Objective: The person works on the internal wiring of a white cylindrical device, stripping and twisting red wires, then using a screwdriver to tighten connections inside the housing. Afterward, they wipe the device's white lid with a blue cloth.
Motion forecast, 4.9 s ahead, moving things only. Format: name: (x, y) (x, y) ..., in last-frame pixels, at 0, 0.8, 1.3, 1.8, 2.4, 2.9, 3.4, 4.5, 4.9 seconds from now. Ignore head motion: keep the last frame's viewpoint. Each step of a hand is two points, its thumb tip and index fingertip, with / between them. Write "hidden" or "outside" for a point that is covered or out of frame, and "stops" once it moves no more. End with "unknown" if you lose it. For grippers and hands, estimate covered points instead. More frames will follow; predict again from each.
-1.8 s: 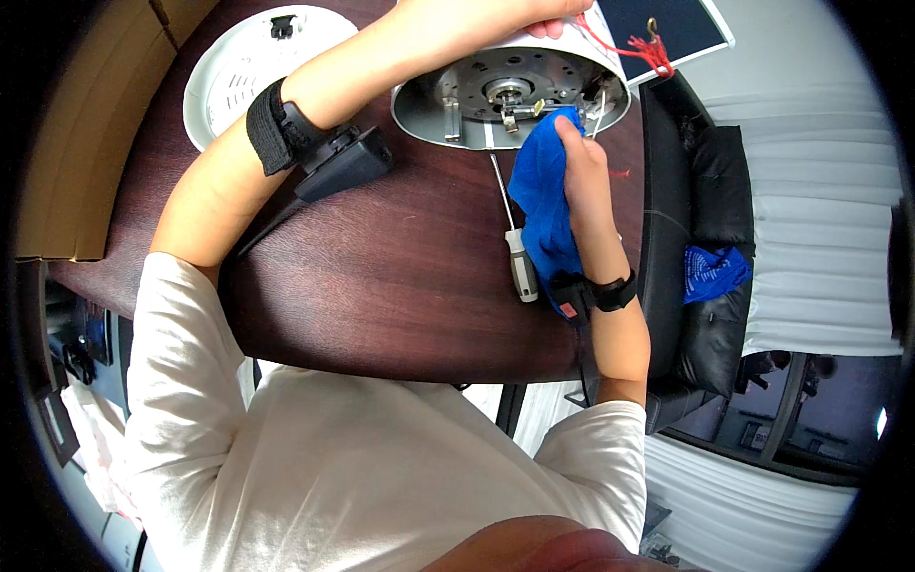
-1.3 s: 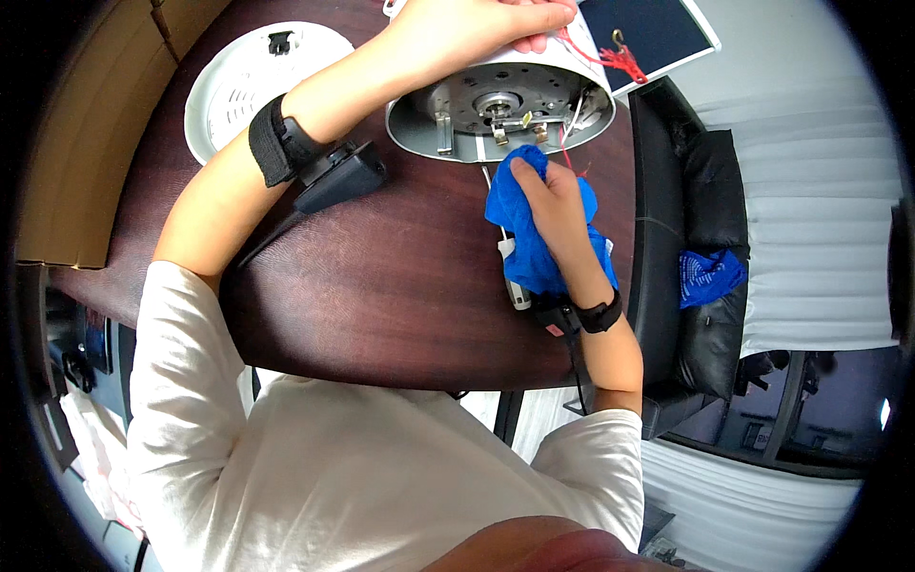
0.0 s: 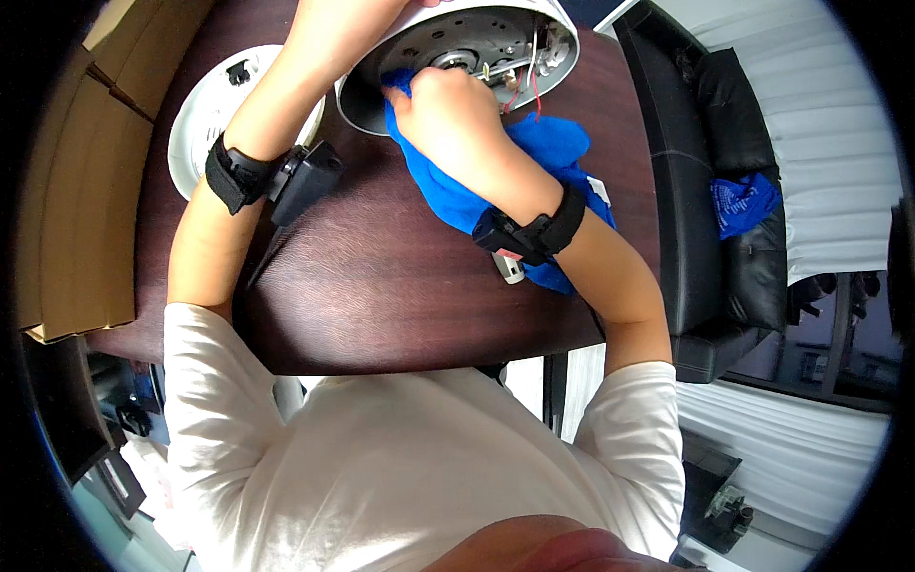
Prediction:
blue cloth: (479, 183) (593, 198) (588, 175) stops
short red wire with ring terminal: hidden hidden (537, 21) (509, 161) (485, 162) (493, 164) (491, 166) (492, 159) (492, 167)
left hand: outside outside outside (469, 116)/(472, 105) (463, 115)/(471, 102) (461, 112)/(463, 100) (463, 115)/(463, 107) (469, 117)/(466, 107) (464, 121)/(458, 113)
right hand: (387, 89)/(421, 102) (611, 133)/(632, 147) (601, 110)/(624, 91) (542, 208)/(548, 209) (468, 131)/(468, 134) (478, 129)/(475, 134) (477, 121)/(472, 125) (477, 104)/(463, 111) (475, 109)/(467, 123)

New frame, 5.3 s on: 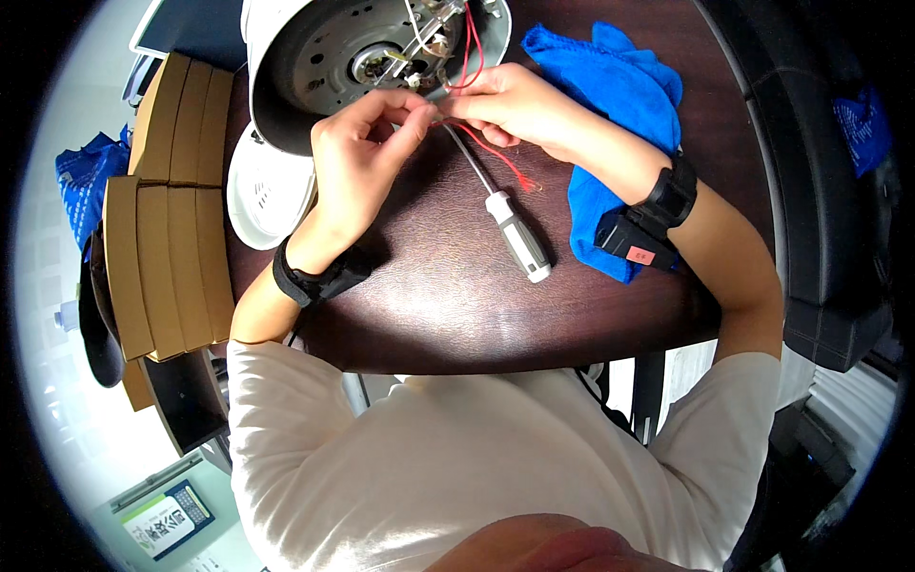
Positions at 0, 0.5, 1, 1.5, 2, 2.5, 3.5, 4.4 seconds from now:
short red wire with ring terminal: (490, 149) (485, 146) (481, 151) (477, 154) (482, 157) (485, 154) (484, 155) (471, 153)
right hand: (441, 103)/(452, 122) (478, 61)/(460, 100) (441, 99)/(439, 123) (464, 57)/(454, 110) (444, 86)/(448, 110) (444, 96)/(448, 114) (447, 96)/(437, 94) (445, 103)/(430, 92)

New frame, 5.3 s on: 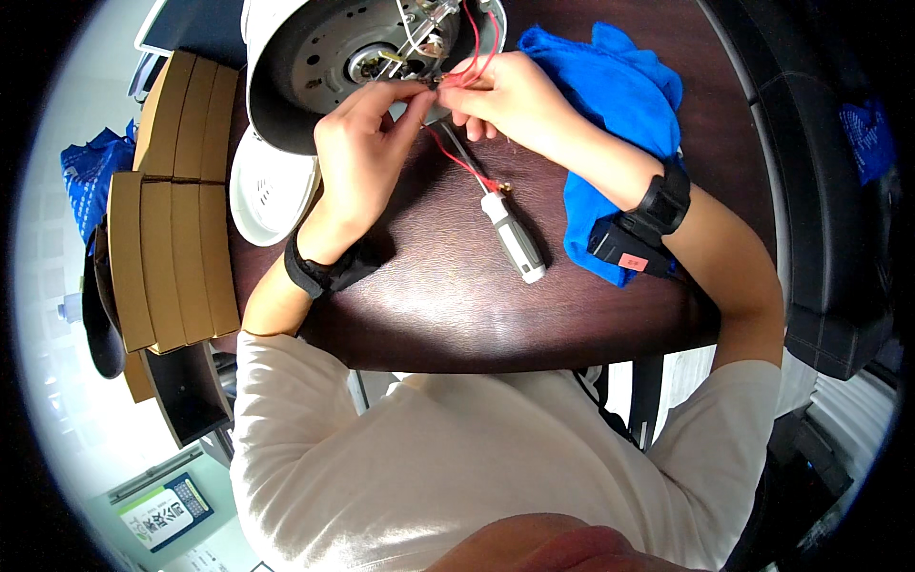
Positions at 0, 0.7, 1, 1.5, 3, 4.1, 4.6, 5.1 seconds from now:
short red wire with ring terminal: (455, 159) (471, 133) (473, 131) (474, 130) (478, 144) (468, 136) (454, 124) (446, 121)
left hand: (426, 99)/(419, 90) (424, 91)/(416, 81) (425, 91)/(414, 81) (428, 90)/(418, 80) (437, 81)/(435, 73) (439, 83)/(433, 64) stops
right hand: (439, 98)/(440, 100) (434, 87)/(428, 89) (439, 86)/(432, 90) (453, 109)/(458, 119) (475, 86)/(476, 75) (454, 69)/(454, 81) (448, 70)/(449, 86) (446, 72)/(450, 92)

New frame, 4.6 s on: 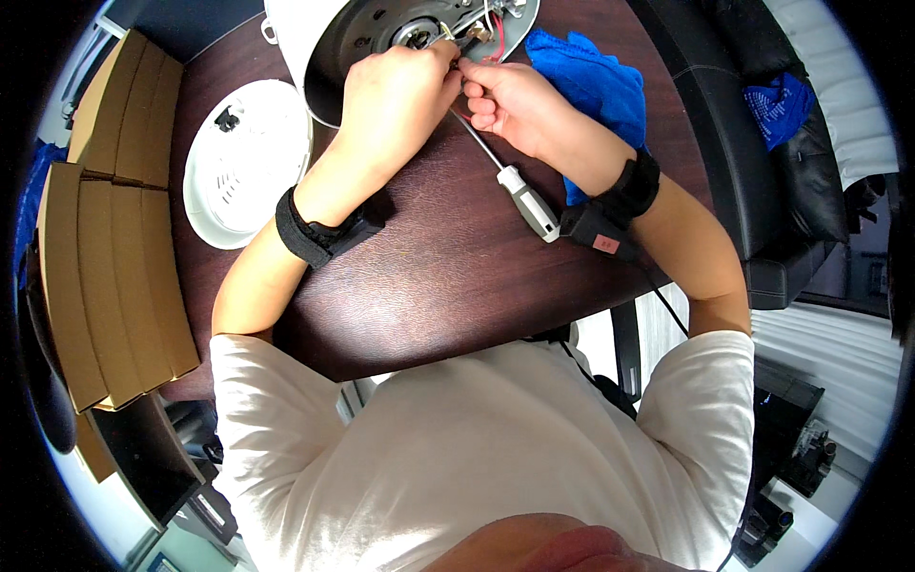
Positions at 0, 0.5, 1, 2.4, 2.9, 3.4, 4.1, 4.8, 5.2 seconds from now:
left hand: (454, 73)/(451, 55) (455, 71)/(450, 54) (449, 71)/(446, 53) (452, 72)/(449, 53) (437, 80)/(447, 49) (447, 105)/(445, 75) (462, 98)/(463, 70) (454, 99)/(454, 76) (444, 87)/(445, 68)

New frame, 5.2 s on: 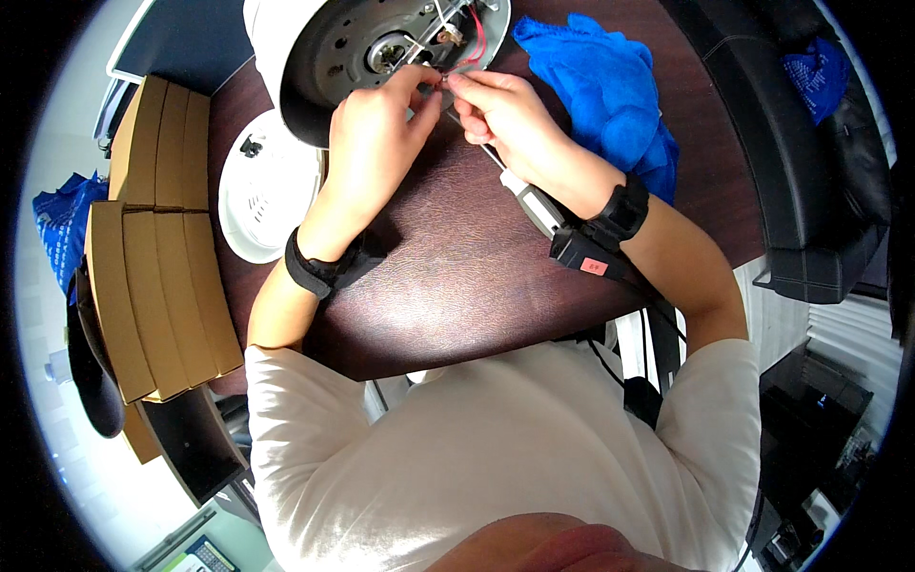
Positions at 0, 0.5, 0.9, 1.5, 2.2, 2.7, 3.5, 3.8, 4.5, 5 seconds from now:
short red wire with ring terminal: hidden hidden hidden hidden hidden hidden (472, 126) (472, 126) (468, 124) (450, 95)
left hand: (434, 95)/(432, 76) (439, 82)/(432, 71) (438, 83)/(430, 71) (433, 86)/(426, 74) (431, 81)/(423, 67) (432, 81)/(424, 67) (432, 80)/(424, 65) (433, 79)/(423, 68) (434, 80)/(424, 68) (426, 84)/(412, 71)
right hand: (451, 74)/(452, 97) (452, 74)/(443, 73) (449, 77)/(442, 70) (451, 82)/(448, 74) (446, 80)/(439, 72) (449, 79)/(443, 67) (437, 74)/(434, 81) (438, 73)/(433, 86) (440, 69)/(442, 86) (440, 66)/(444, 86)

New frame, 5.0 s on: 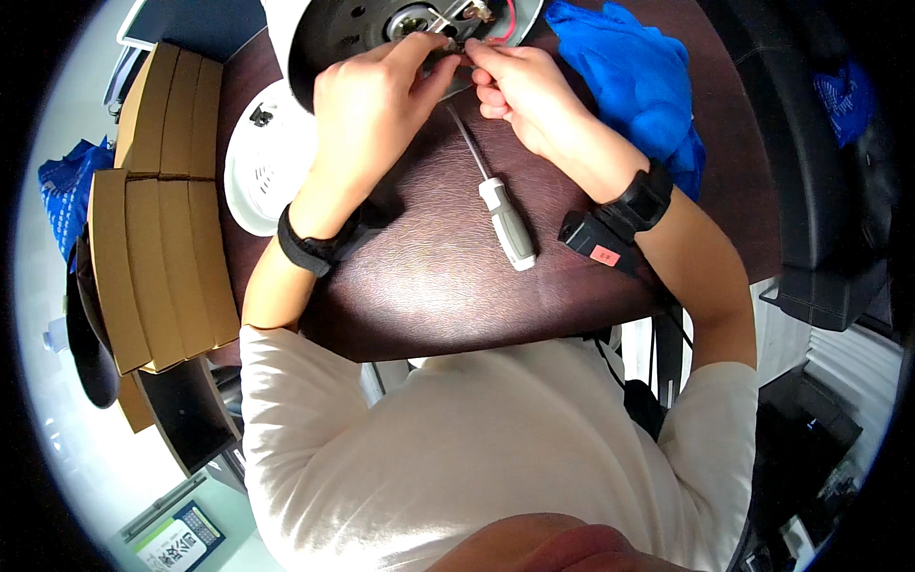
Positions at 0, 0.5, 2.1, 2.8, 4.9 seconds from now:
white cylindrical device: (400, 29) (397, 38) (384, 42) hidden (388, 39)
short red wire with ring terminal: (475, 74) (476, 96) (476, 117) (478, 98) (479, 108)
left hand: (450, 61)/(436, 46) (358, 6)/(344, 7) (355, 4)/(336, 19) unknown

